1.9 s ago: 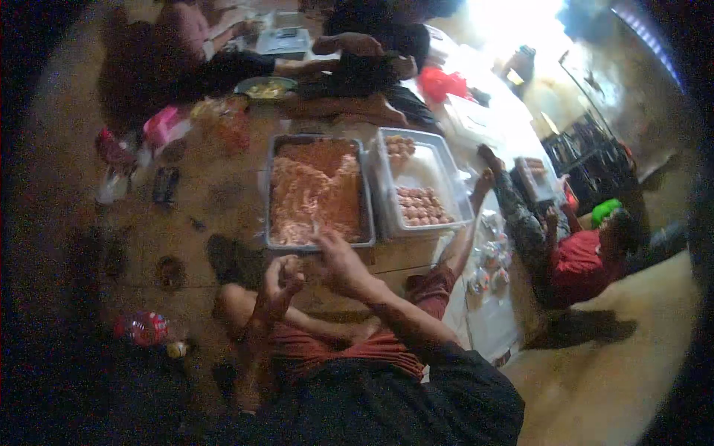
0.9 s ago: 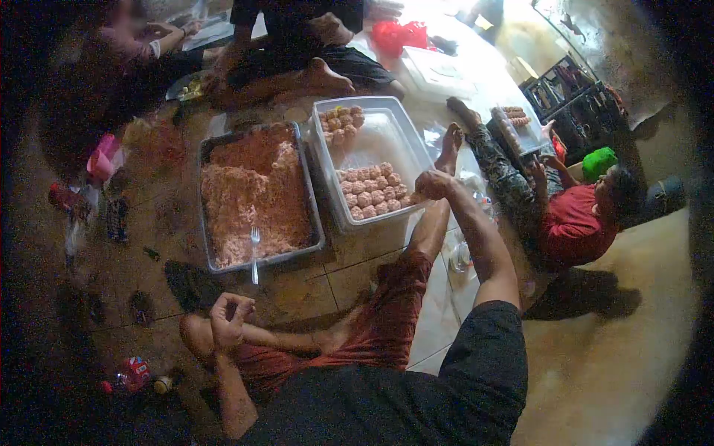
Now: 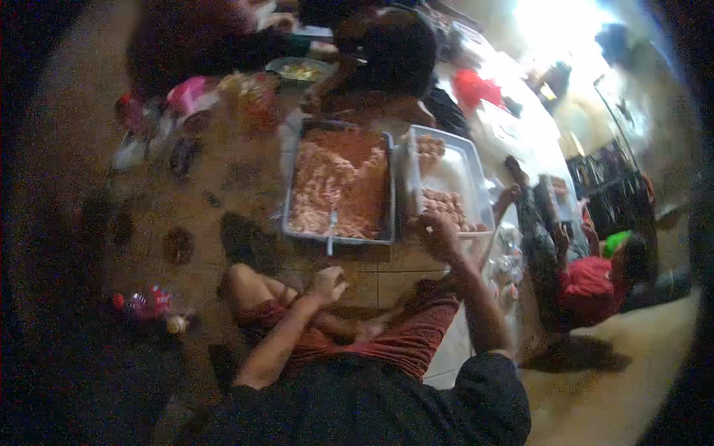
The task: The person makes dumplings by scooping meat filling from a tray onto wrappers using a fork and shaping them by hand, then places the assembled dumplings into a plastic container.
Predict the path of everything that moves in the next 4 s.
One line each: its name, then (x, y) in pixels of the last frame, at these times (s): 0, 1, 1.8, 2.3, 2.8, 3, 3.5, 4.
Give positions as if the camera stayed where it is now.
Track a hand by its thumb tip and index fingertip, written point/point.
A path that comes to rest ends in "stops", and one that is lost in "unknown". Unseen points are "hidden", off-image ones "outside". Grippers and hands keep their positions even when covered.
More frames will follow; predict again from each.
metal fork: (331, 227) hidden (362, 217) (340, 247) (314, 270) (313, 272) (320, 253) (321, 259)
dumpling wrapper with meat filling: hidden (326, 275) (323, 275) (321, 237) (279, 255) (289, 261) (293, 266) (293, 268)
left hand: (343, 281)/(343, 277) (322, 270)/(330, 271) (310, 261)/(328, 264) (283, 231)/(321, 224) (245, 237)/(285, 228) (251, 238)/(297, 234) (257, 239)/(303, 235) (257, 243)/(307, 238)
right hand: (418, 218)/(416, 222) (374, 175)/(374, 164) (366, 219)/(370, 211) (357, 253)/(352, 248) (349, 282)/(338, 274) (343, 281)/(336, 275) (345, 268)/(340, 256) (343, 266)/(343, 261)

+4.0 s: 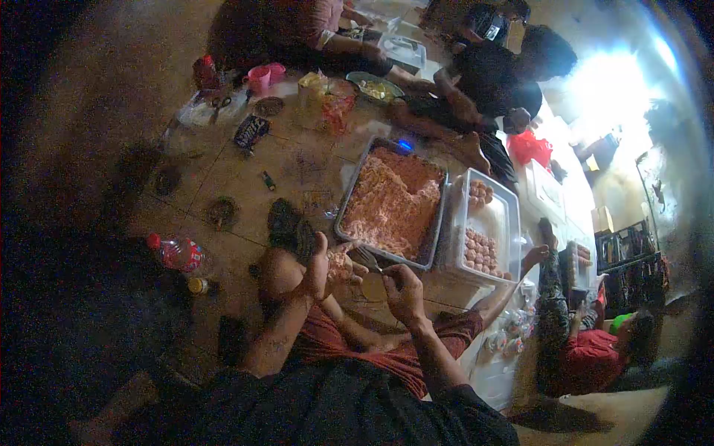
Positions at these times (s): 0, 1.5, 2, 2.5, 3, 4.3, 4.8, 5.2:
metal fork: (371, 263) (357, 271) (392, 243) (389, 236) (351, 273) (377, 248) (369, 266) (368, 273)
left hand: (315, 232)/(359, 243) (310, 233)/(358, 252) (320, 247)/(345, 261) (315, 241)/(353, 254) (298, 240)/(333, 235) (349, 266)/(356, 252) (354, 271)/(347, 256) (366, 271)/(354, 264)
right hand: (387, 275)/(388, 271) (386, 280)/(381, 276) (403, 247)/(406, 244) (402, 237)/(404, 233) (363, 295)/(367, 279) (384, 260)/(379, 251) (380, 279)/(377, 272) (362, 291)/(357, 283)

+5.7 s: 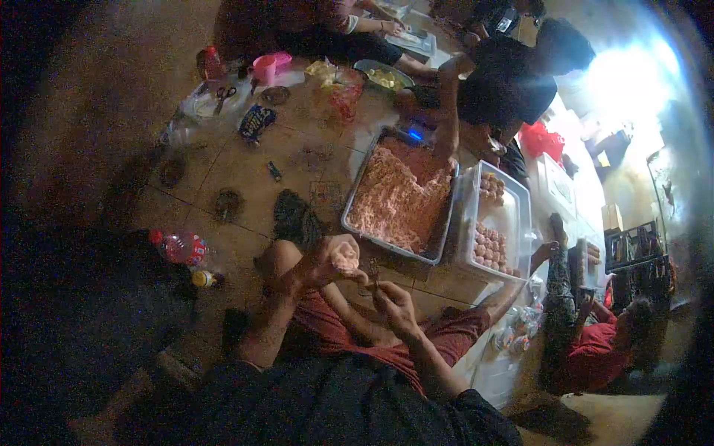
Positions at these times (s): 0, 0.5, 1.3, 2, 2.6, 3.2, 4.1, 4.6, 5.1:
metal fork: (374, 277) (379, 266) (385, 263) (392, 259) (388, 259) (400, 258) (403, 266) (389, 245) (386, 226)
dumpling wrapper with meat filling: (346, 258) (351, 249) (358, 267) (343, 257) (339, 257) (352, 261) (362, 270) (338, 267) (331, 271)
left hand: (358, 258)/(359, 257) (367, 255)/(347, 236) (367, 284)/(363, 268) (364, 269)/(355, 255) (366, 277)/(357, 261) (374, 266)/(357, 263) (376, 283)/(368, 268) (356, 280)/(343, 273) (349, 288)/(336, 277)
right hand: (376, 290)/(370, 285) (382, 283)/(379, 277) (368, 297)/(365, 286) (402, 281)/(402, 271) (404, 278)/(403, 272) (402, 273)/(400, 267) (420, 287)/(419, 280) (403, 253)/(402, 247) (401, 229)/(404, 224)

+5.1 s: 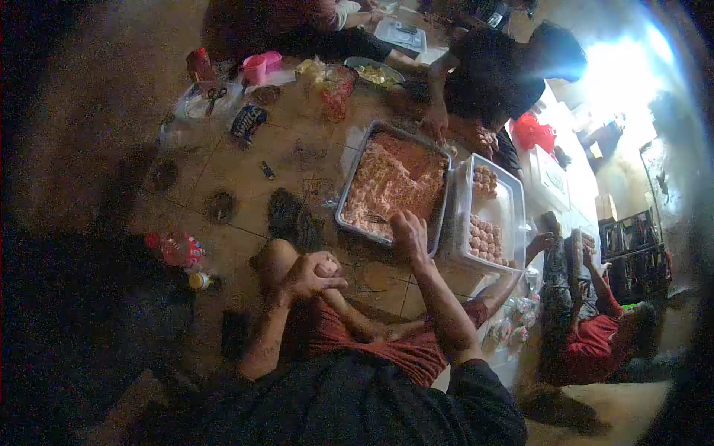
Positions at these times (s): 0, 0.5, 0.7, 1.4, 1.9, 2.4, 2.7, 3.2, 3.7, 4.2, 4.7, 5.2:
metal fork: (380, 221) (401, 235) (377, 253) (360, 266) (361, 266) (366, 265) (375, 261) (382, 218) (382, 226) stops
dumpling wrapper with meat filling: (327, 268) (330, 266) (337, 257) (344, 259) (345, 259) (347, 255) (347, 255) (339, 256) (447, 255) (505, 253) stops
left hand: (345, 284)/(332, 273) (349, 280)/(342, 259) (357, 272)/(349, 258) (360, 271)/(351, 256) (341, 247)/(346, 254) (366, 266)/(358, 253) (369, 263)/(359, 251) (349, 272)/(343, 251) (373, 262)/(379, 241) (361, 267)/(361, 260) (356, 270)/(353, 266) (355, 280)/(360, 277)
right hand: (396, 224)/(398, 219) (421, 238)/(419, 233) (399, 258)/(399, 253) (382, 276)/(382, 271) (389, 276)/(390, 272) (388, 278)/(391, 275) (388, 277)/(389, 275) (398, 233)/(398, 219) (462, 249)/(466, 240) (502, 245)/(503, 248) (519, 229)/(519, 230) (386, 216)/(396, 220)

